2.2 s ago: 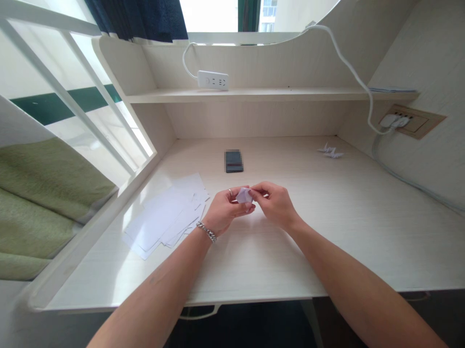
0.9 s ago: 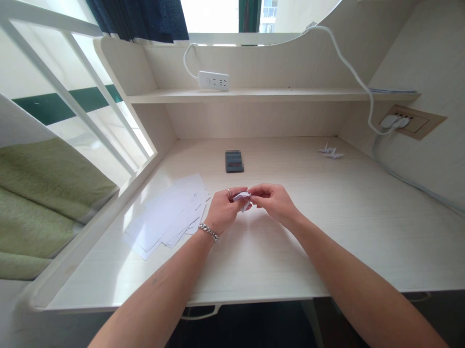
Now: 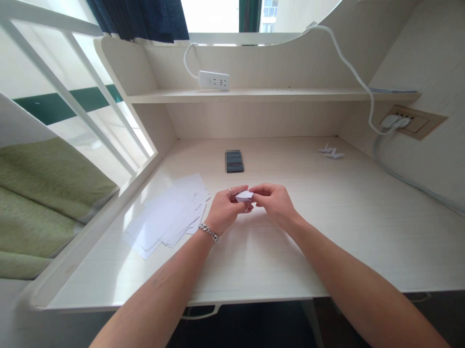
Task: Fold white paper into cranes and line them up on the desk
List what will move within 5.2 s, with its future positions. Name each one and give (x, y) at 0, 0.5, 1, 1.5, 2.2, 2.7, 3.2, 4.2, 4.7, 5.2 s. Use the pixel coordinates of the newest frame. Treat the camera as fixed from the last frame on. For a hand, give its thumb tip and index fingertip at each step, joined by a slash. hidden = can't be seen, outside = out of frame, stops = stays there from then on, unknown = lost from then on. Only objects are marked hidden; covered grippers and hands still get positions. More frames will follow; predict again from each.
left hand: (253, 204)/(248, 188) (249, 192)/(246, 187) (247, 200)/(249, 186) (248, 197)/(250, 185) (249, 195)/(248, 185) (252, 198)/(246, 185) (253, 197)/(248, 186) (251, 196)/(249, 193) stops

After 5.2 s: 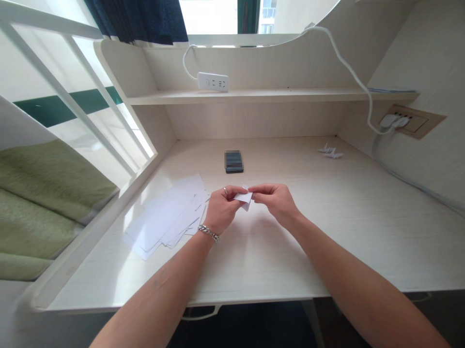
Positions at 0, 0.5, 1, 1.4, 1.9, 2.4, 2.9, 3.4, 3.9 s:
partly folded white paper: (245, 198) (248, 190) (251, 194) (246, 194) (246, 194) (252, 205) (253, 209) (248, 197) (250, 193)
left hand: (249, 200)/(248, 192) (241, 184)/(244, 189) (248, 191)/(248, 193) (247, 189)/(244, 193) (247, 189)/(243, 193) (257, 198)/(252, 205) (259, 204)/(254, 209) (248, 190)/(245, 194) (252, 195)/(246, 190)

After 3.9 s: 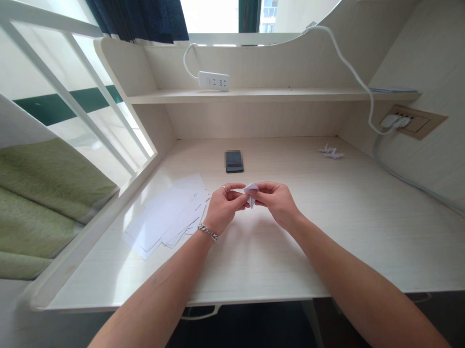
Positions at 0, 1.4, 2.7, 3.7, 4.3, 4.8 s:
left hand: (253, 195)/(246, 189) (257, 206)/(251, 203) (252, 197)/(246, 201) (249, 195)/(245, 200) (248, 194)/(247, 198) (247, 197)/(246, 192)
right hand: (249, 191)/(249, 189) (252, 187)/(254, 186) (250, 193)/(255, 185) (247, 194)/(247, 196) (243, 200)/(249, 206) (247, 201)/(248, 205)

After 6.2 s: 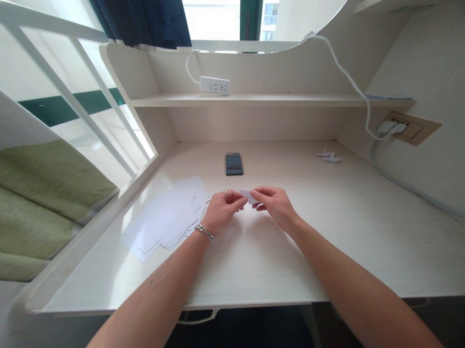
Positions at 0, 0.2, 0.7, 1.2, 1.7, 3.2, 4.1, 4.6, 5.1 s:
partly folded white paper: (248, 196) (244, 199) (249, 206) (245, 192) (245, 192) (249, 193) (247, 194) (246, 194) (247, 197)
left hand: (249, 199)/(244, 200) (245, 196)/(242, 199) (247, 202)/(246, 204) (246, 195)/(239, 191) (247, 198)/(241, 193) (253, 202)/(247, 198) (247, 197)/(246, 196) stops
right hand: (250, 192)/(249, 197) (247, 200)/(247, 205) (251, 191)/(252, 198) (248, 195)/(251, 192) (249, 195)/(251, 192) (248, 195)/(251, 196) (243, 206)/(247, 197) (247, 201)/(246, 196) (246, 198)/(249, 193)

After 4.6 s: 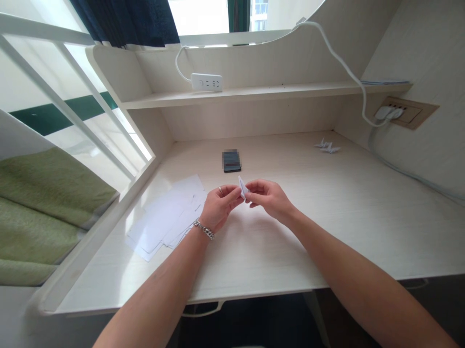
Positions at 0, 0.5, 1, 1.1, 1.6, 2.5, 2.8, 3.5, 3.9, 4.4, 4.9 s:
partly folded white paper: (243, 189) (245, 193) (243, 200) (243, 200) (244, 200) (243, 204) (244, 199) (243, 193) (239, 201) (243, 193) (246, 196)
left hand: (242, 190)/(241, 191) (246, 192)/(241, 191) (245, 191)/(241, 191) (244, 191)/(241, 191) (245, 191)/(239, 189) (244, 192)/(236, 186) (247, 190)/(242, 187) (248, 193)/(245, 196) (243, 190)/(237, 194) (244, 189)/(241, 190) (249, 197)/(247, 195)
right hand: (245, 196)/(244, 191) (243, 194)/(247, 188) (241, 197)/(244, 198) (242, 198)/(244, 199) (242, 195)/(245, 197) (241, 199)/(245, 202) (243, 194)/(246, 196) (242, 203)/(244, 203) (239, 203)/(244, 209) (243, 192)/(246, 197) (245, 191)/(247, 193)

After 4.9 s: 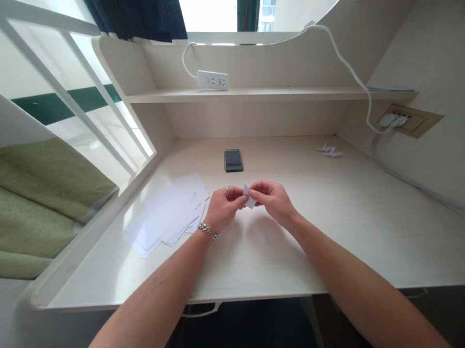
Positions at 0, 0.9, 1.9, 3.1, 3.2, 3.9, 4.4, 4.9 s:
left hand: (252, 197)/(249, 196) (249, 195)/(248, 194) (245, 187)/(244, 193) (245, 194)/(241, 184) (248, 194)/(240, 186) (251, 192)/(241, 183) (251, 191)/(244, 189) (241, 184)/(237, 190)
right hand: (248, 191)/(250, 193) (249, 191)/(249, 188) (247, 201)/(249, 198) (245, 204)/(253, 201) (245, 204)/(254, 201) (248, 189)/(253, 195) (246, 189)/(252, 198) (244, 196)/(247, 203)

